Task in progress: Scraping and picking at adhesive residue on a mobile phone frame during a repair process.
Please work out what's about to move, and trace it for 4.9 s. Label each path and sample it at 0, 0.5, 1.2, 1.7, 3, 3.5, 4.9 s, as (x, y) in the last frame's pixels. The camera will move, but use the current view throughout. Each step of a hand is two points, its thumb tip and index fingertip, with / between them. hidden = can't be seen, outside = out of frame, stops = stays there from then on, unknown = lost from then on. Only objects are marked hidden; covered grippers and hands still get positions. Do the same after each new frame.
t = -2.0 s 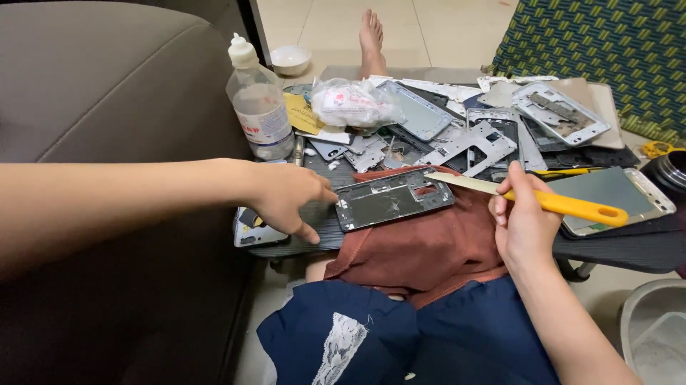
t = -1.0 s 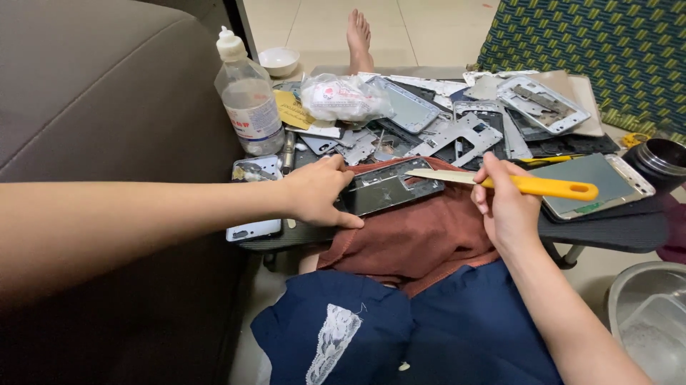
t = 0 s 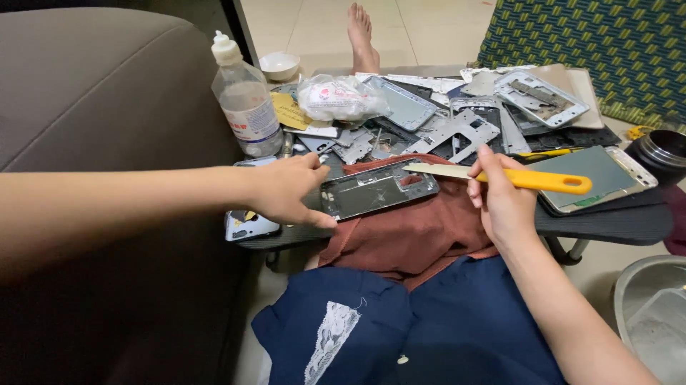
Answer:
left hand: (335, 229)/(319, 178) (311, 219)/(302, 190) (322, 224)/(317, 196) (328, 219)/(328, 197) (341, 200)/(338, 182) (365, 219)/(347, 170) (371, 225)/(354, 189)
right hand: (485, 146)/(472, 175) (486, 147)/(473, 174) (487, 146)/(473, 174) (488, 148)/(474, 176) (489, 146)/(475, 174) (489, 149)/(477, 175) (501, 155)/(504, 168)

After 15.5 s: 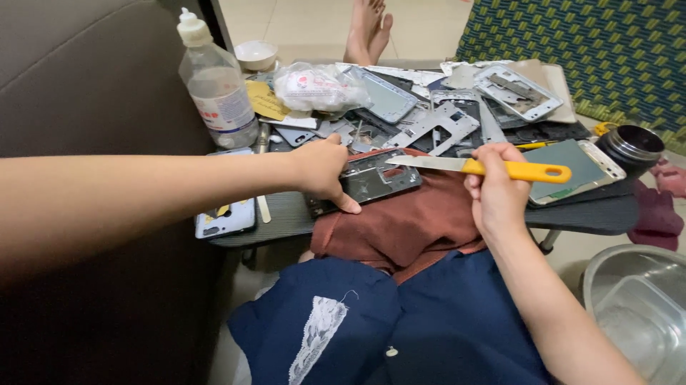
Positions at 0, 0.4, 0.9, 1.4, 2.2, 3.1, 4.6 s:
yellow-handled knife: (479, 167) (541, 126) (474, 112) (484, 119) stops
black phone frame: (363, 181) (372, 177) (361, 180) (369, 179) (383, 198) stops
rust-red cloth: (399, 218) (399, 218) (399, 218) (410, 218) (406, 235) (399, 244) (398, 248)
left hand: (356, 215)/(336, 181) (361, 212)/(338, 178) (352, 214)/(343, 166) (382, 205)/(357, 164) (414, 228)/(383, 178) (417, 233)/(383, 170) (414, 231)/(382, 170)
right hand: (482, 147)/(478, 151) (535, 107)/(538, 113) (484, 110)/(464, 103) (468, 190)/(482, 187) (385, 155)/(394, 142) (378, 170)/(370, 166) (387, 172)/(384, 168)

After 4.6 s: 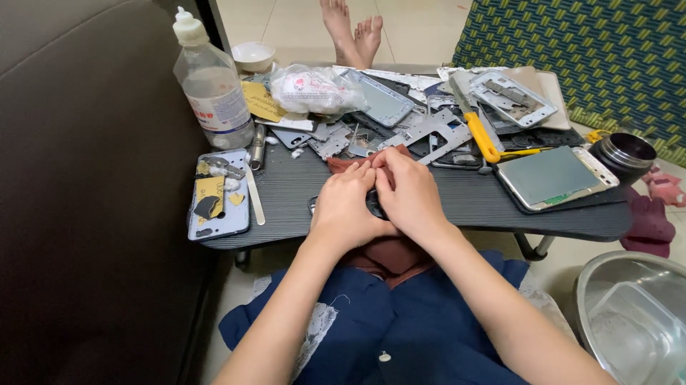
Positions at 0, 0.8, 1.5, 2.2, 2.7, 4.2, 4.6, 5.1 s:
black phone frame: (371, 199) (372, 201) (374, 200) (369, 210) (367, 209) (384, 209) stops
rust-red cloth: (388, 249) (406, 228) (402, 235) stops
metal tweezers: (254, 191) (254, 191) (254, 191) hidden hidden (407, 193) (417, 190) (405, 203)
small white cotton wad: hidden hidden hidden hidden hidden (390, 140) (411, 145) (384, 163)
left hand: (405, 232)/(374, 170) (410, 231)/(373, 167) (410, 232)/(374, 169) (276, 172)/(265, 167) (263, 199)/(253, 201) (397, 192)/(408, 208) (378, 184)/(390, 195) (371, 151)/(380, 165)
right hand: (378, 173)/(376, 169) (433, 166)/(434, 149) (426, 170)/(427, 168) (409, 176)/(404, 183) (409, 182)/(403, 187) (409, 164)/(395, 173) (414, 164)/(406, 172) (393, 181)/(387, 189)

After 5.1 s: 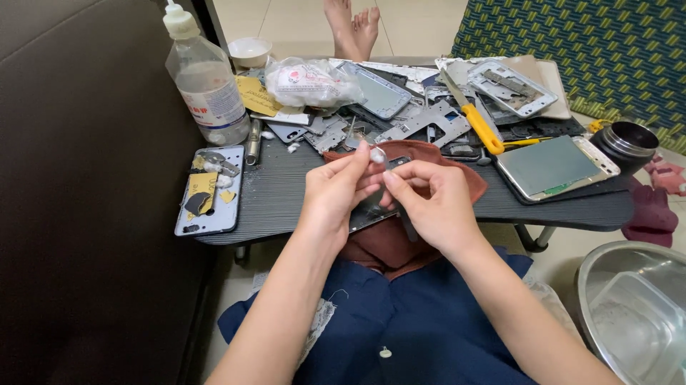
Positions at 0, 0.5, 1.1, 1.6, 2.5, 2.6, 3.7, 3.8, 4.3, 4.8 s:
black phone frame: (370, 203) (370, 203) (370, 203) (370, 203) (357, 164) stops
metal tweezers: (399, 196) (400, 181) (401, 177) (402, 177) (434, 168) (432, 168) (428, 165) (432, 163) (438, 159) (435, 157)
small white cotton wad: (377, 155) (370, 153) (369, 149) (368, 152) (399, 143) (397, 143) (360, 163) (362, 162) (387, 163) (391, 162)
left hand: (363, 143)/(373, 157) (372, 154)/(362, 146) (369, 151)/(360, 148) (371, 154)/(362, 151) (372, 191)/(338, 137) (378, 190)/(344, 134) (372, 163)/(378, 162) (377, 159)/(378, 159) (366, 169)/(337, 139) (366, 175)/(338, 152)
right hand: (386, 174)/(381, 181) (389, 174)/(385, 178) (391, 170)/(385, 176) (389, 169)/(384, 180) (423, 159)/(415, 164) (422, 159)/(414, 163) (366, 166)/(380, 189) (389, 145)/(385, 174) (405, 140)/(404, 170) (408, 142)/(406, 170)

